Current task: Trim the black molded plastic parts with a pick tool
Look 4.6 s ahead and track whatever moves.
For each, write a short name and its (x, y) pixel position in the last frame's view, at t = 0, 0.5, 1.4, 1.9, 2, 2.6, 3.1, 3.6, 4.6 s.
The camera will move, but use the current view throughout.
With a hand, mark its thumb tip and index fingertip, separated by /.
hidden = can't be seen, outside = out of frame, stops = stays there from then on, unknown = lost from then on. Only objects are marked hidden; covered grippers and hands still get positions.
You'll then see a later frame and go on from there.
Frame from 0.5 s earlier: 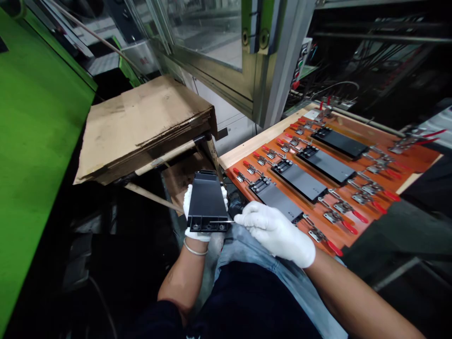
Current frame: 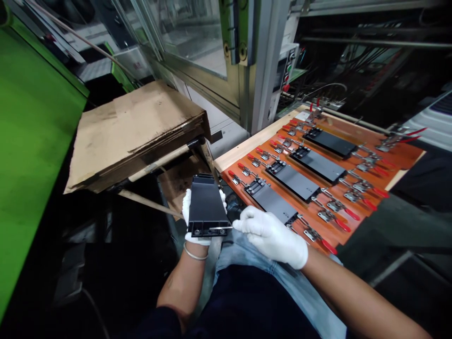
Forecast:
black molded plastic part: (208, 205) (213, 202) (221, 207) (222, 206) (224, 205) (226, 206) (228, 207) (226, 206) (224, 203)
thin metal pick tool: (227, 228) (233, 221) (239, 224) (243, 231) (247, 221) (247, 224) (241, 221) (238, 225) (232, 224)
left hand: (192, 189)/(215, 184) (197, 189)/(220, 185) (205, 193)/(227, 192) (207, 191)/(228, 189) (208, 191)/(228, 189) (210, 191)/(231, 189) (212, 191)/(232, 192) (209, 191)/(229, 190) (209, 191)/(227, 189)
right hand: (241, 225)/(233, 230) (249, 220)/(242, 226) (250, 223)/(247, 229) (257, 228)/(251, 232) (260, 225)/(255, 229) (263, 226)/(256, 228) (254, 224)/(249, 228) (252, 223)/(247, 231) (246, 222)/(242, 230)

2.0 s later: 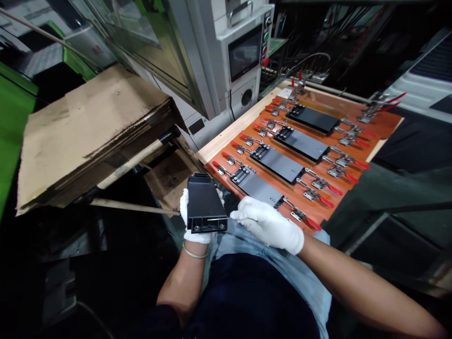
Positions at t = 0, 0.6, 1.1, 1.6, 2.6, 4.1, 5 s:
black molded plastic part: (206, 202) (208, 203) (210, 204) (207, 203) (205, 201) (157, 231) (125, 214)
thin metal pick tool: (226, 218) (225, 223) (219, 220) (216, 224) (211, 224) (227, 216) (196, 225)
left hand: (186, 190)/(207, 185) (189, 189)/(211, 185) (191, 189)/(211, 188) (188, 190)/(208, 186) (188, 190)/(206, 185) (126, 228)/(153, 202) (78, 221)/(117, 186)
right hand: (240, 222)/(235, 226) (242, 223)/(234, 226) (234, 221)/(227, 228) (232, 221)/(226, 230) (225, 220)/(223, 229) (240, 229)/(237, 239) (210, 234)/(202, 243)

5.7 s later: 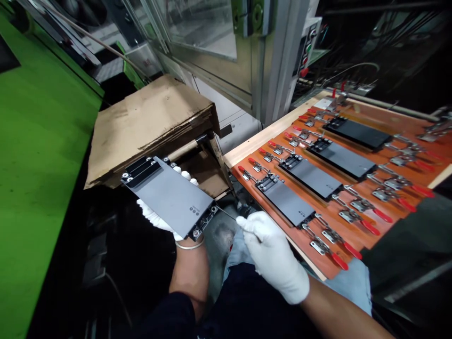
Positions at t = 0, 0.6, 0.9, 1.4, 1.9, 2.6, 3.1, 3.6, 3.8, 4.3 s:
black molded plastic part: (169, 197) (174, 196) (173, 197) (154, 201) (163, 208) (232, 204) (269, 207) (279, 211) (278, 211) (272, 223)
thin metal pick tool: (232, 218) (222, 238) (221, 232) (230, 200) (242, 196) (257, 192) (293, 219) (308, 223) (301, 222) (293, 201)
left hand: (130, 202)/(164, 171) (140, 198)/(166, 172) (142, 197)/(165, 172) (129, 207)/(149, 182) (134, 214)/(150, 192) (215, 184)/(241, 181) (258, 183)/(242, 165) (266, 176)/(263, 166) (279, 187)/(270, 178) (275, 202)/(277, 192)
right hand: (244, 226)/(240, 236) (238, 240)/(236, 257) (235, 238)/(231, 252) (234, 207)/(234, 208) (217, 145)/(219, 147) (253, 200)/(252, 202) (277, 224)/(278, 202) (289, 226)/(288, 206) (284, 225)/(284, 207) (307, 204)/(293, 202)

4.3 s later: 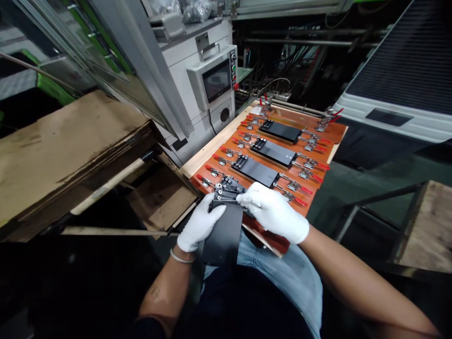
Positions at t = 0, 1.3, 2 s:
black molded plastic part: (225, 226) (217, 218) (229, 212)
thin metal pick tool: (235, 201) (228, 198) (259, 206)
right hand: (245, 201)/(236, 202) (237, 201)/(234, 207) (246, 210)/(249, 197)

